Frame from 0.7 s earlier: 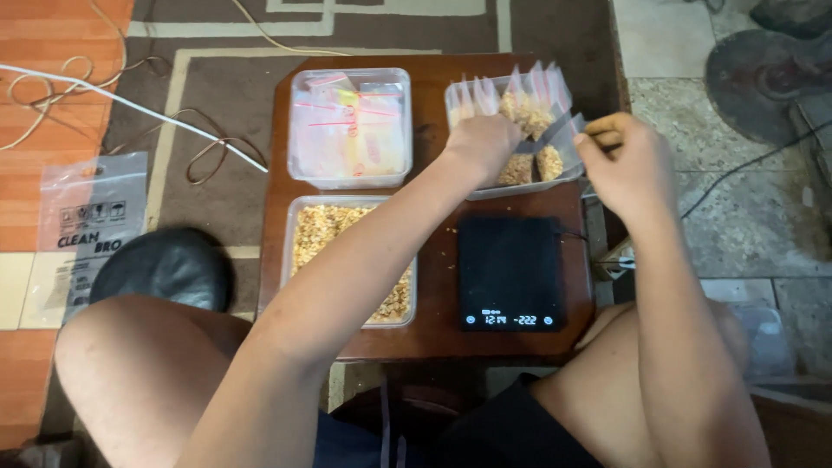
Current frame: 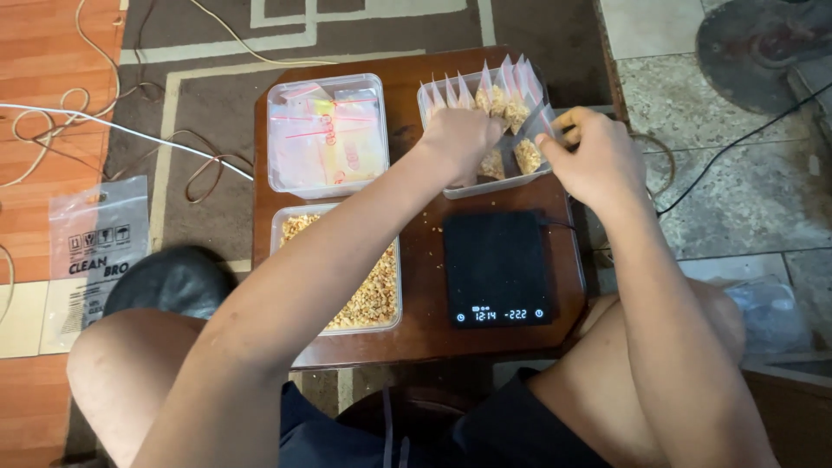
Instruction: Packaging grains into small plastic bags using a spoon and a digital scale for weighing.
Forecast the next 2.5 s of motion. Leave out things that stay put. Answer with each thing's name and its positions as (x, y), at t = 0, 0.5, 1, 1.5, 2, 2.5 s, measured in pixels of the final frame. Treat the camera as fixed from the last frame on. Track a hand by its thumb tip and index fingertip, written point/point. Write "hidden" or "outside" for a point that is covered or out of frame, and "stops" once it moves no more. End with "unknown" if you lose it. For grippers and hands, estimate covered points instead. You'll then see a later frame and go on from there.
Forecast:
small zip bag filled with grains: (530, 147) (535, 145) (538, 148) (546, 134) (540, 139) (539, 138)
small zip bag filled with grains: (493, 160) (475, 168) hidden hidden hidden hidden
left hand: (465, 166)/(481, 146) (477, 168)/(491, 144) (538, 163)/(538, 121) (546, 169)/(551, 101) (526, 160)/(522, 151) (528, 163)/(512, 161)

